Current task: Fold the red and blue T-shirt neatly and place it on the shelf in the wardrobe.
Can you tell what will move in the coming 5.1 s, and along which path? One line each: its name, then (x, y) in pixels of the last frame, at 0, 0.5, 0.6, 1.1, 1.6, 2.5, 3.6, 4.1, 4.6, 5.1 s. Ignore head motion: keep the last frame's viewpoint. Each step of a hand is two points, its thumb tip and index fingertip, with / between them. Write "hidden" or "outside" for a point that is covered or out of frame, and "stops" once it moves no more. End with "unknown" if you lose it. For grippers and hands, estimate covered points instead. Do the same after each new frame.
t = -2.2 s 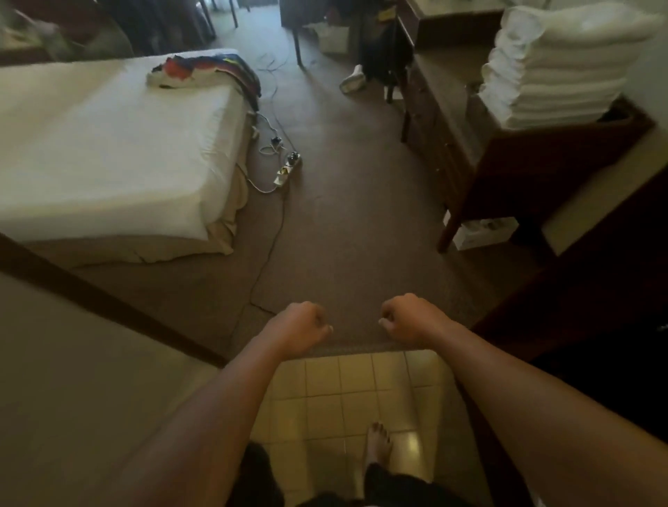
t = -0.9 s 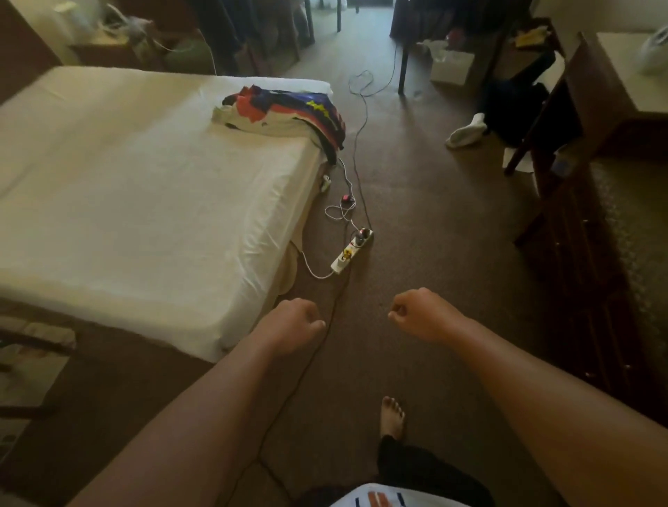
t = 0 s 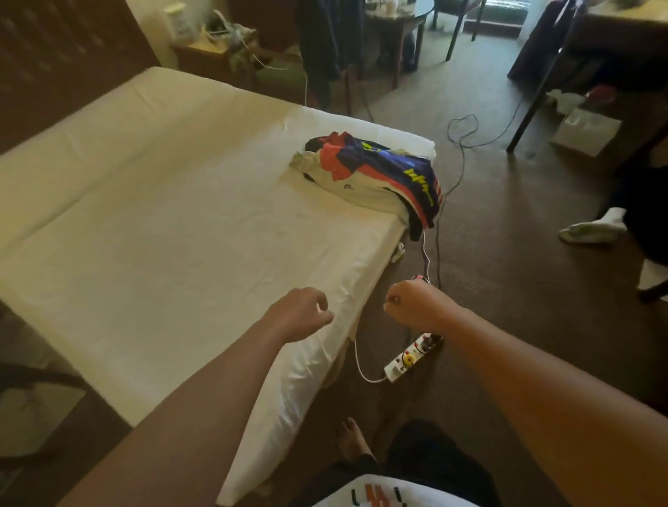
red and blue T-shirt: (384, 167) (384, 167) (384, 167) (384, 167) (384, 167) (324, 139) outside (38, 5) (37, 77) (71, 101)
left hand: (332, 314)/(325, 312) (301, 213)/(296, 216) (302, 197)/(296, 201) (312, 141)/(308, 145) (317, 151)/(313, 155) (273, 176)/(262, 168) outside outside outside outside
right hand: (388, 304)/(395, 311) (347, 202)/(352, 208) (345, 185)/(350, 192) (347, 143)/(349, 147) (353, 155)/(353, 148) (275, 141)/(278, 137) outside outside (92, 99)/(102, 104) outside

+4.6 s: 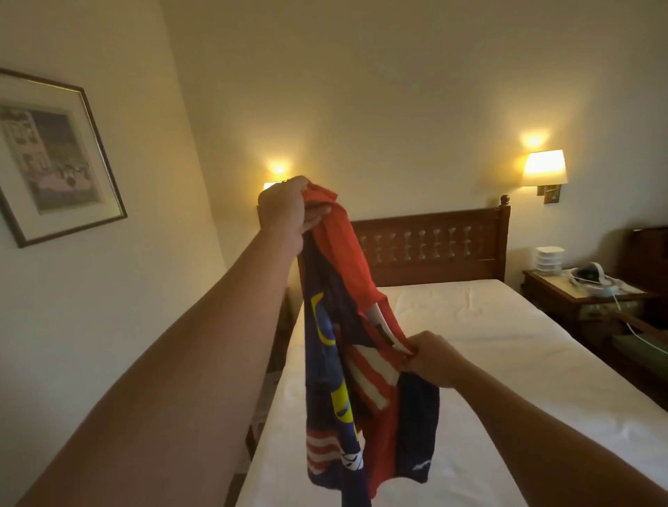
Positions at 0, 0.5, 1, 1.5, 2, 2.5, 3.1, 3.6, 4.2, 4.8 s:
red and blue T-shirt: (355, 355) (359, 385) (385, 378) (356, 398) (369, 389) (359, 386) (413, 396) (378, 411) (364, 415) (378, 356)
left hand: (307, 185)/(304, 187) (318, 251)/(285, 233) (364, 276)/(365, 276) (378, 319)/(371, 292) (355, 264)/(349, 256) (325, 274)/(323, 272) (384, 307)/(377, 315) (351, 319)/(344, 320) (306, 336)/(295, 348) (312, 282)/(309, 286)
right hand: (391, 359)/(397, 364) (380, 263)/(375, 264) (409, 358)/(409, 354) (357, 269)/(354, 272) (403, 355)/(401, 354) (416, 327)/(403, 326) (406, 320)/(401, 325) (453, 359)/(459, 369) (476, 367)/(478, 365) (457, 316)/(458, 314)

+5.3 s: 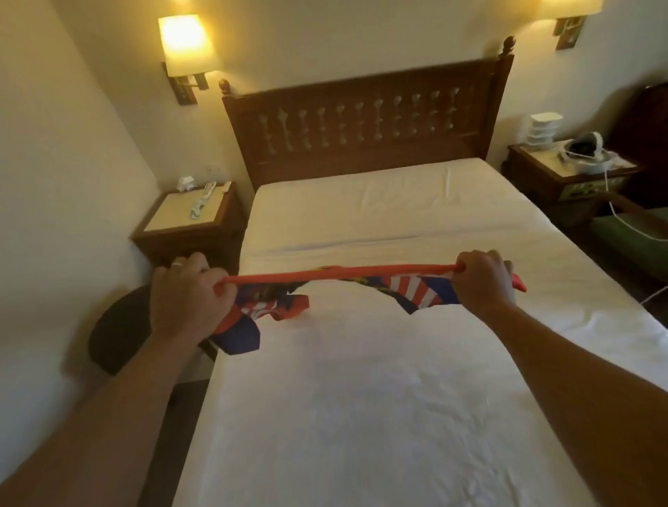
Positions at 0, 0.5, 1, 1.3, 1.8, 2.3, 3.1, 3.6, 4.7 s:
red and blue T-shirt: (350, 277) (368, 431) (384, 444) (383, 447) (377, 449) (352, 457) (340, 467) (338, 464) (312, 442)
left hand: (226, 276)/(217, 278) outside outside outside outside outside outside outside (224, 474)/(222, 476)
right hand: (470, 269)/(462, 279) outside outside outside outside outside outside outside (254, 403)/(248, 404)

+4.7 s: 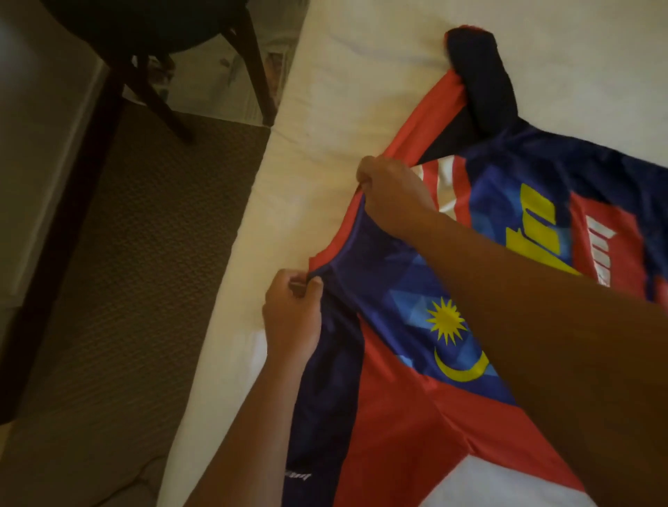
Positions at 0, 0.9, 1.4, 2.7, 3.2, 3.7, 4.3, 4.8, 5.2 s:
red and blue T-shirt: (511, 293) (565, 332) (568, 332) (610, 313) (602, 272) (609, 260) (593, 266) (589, 272) (597, 266)
left hand: (313, 278)/(311, 281) (314, 450)/(300, 468) (274, 505)/(257, 494) (449, 406)/(467, 413) (503, 273)/(505, 280) (538, 260)/(539, 228) (559, 329)/(550, 278) (430, 377)/(417, 350) (428, 232)/(436, 228)
right hand: (377, 179)/(361, 176) (402, 502)/outside outside outside outside outside outside (536, 360)/(534, 331) (512, 309)/(508, 300)

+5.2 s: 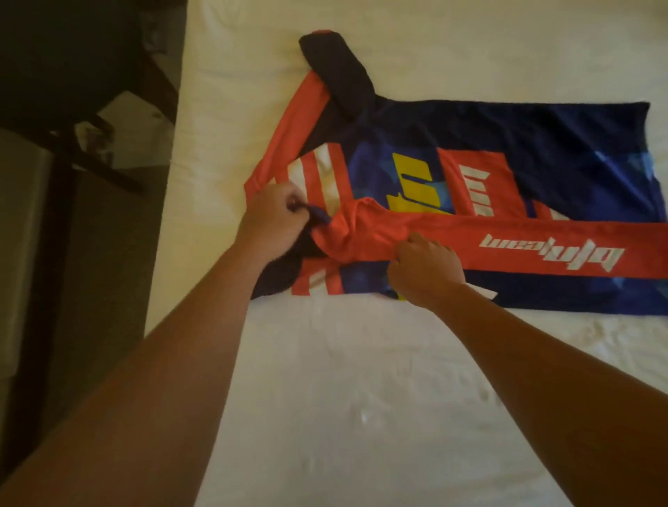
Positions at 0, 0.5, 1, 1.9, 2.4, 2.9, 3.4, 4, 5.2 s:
red and blue T-shirt: (449, 204) (422, 199) (426, 199) (423, 213) (417, 207) (395, 209) (409, 204) (438, 207) (436, 208)
left hand: (299, 213)/(305, 208) (261, 252)/(239, 252) (261, 269)/(240, 275) (223, 276)/(225, 277) (274, 284)/(244, 261) (265, 273)/(243, 259) (256, 267)/(240, 253) (247, 278)/(249, 261) (326, 314)/(336, 277)
right hand: (400, 262)/(401, 255) (335, 202)/(341, 191) (367, 138)/(373, 156) (352, 294)/(359, 291) (334, 205)/(346, 193) (297, 166)/(270, 128) (318, 160)/(317, 154) (413, 284)/(408, 278) (608, 315)/(598, 278)

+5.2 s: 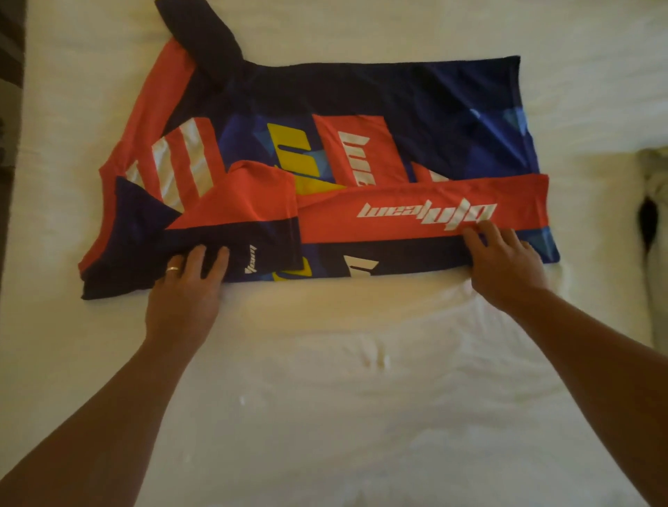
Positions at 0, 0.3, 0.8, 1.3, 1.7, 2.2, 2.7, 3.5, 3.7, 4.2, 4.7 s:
red and blue T-shirt: (318, 178) (323, 175) (343, 256) (348, 272) (350, 270) (357, 261) (363, 265) (350, 304) (356, 304) (367, 303) (345, 305)
left hand: (204, 298)/(214, 259) (208, 289)/(208, 263) (200, 396)/(214, 364) (253, 359)/(227, 367) (293, 217)/(286, 204) (295, 154)/(291, 151) (289, 169)/(285, 168) (301, 308)/(295, 308) (324, 303)/(305, 299) (388, 287)/(363, 242) (347, 290)/(331, 252)
right hand: (486, 271)/(477, 235) (496, 266)/(480, 240) (538, 381)/(512, 339) (505, 314)/(501, 308) (484, 195)/(480, 189) (503, 154)/(502, 138) (535, 177)/(530, 170) (550, 289)/(550, 284) (543, 275)/(549, 278) (491, 258)/(504, 222) (444, 248)/(452, 221)

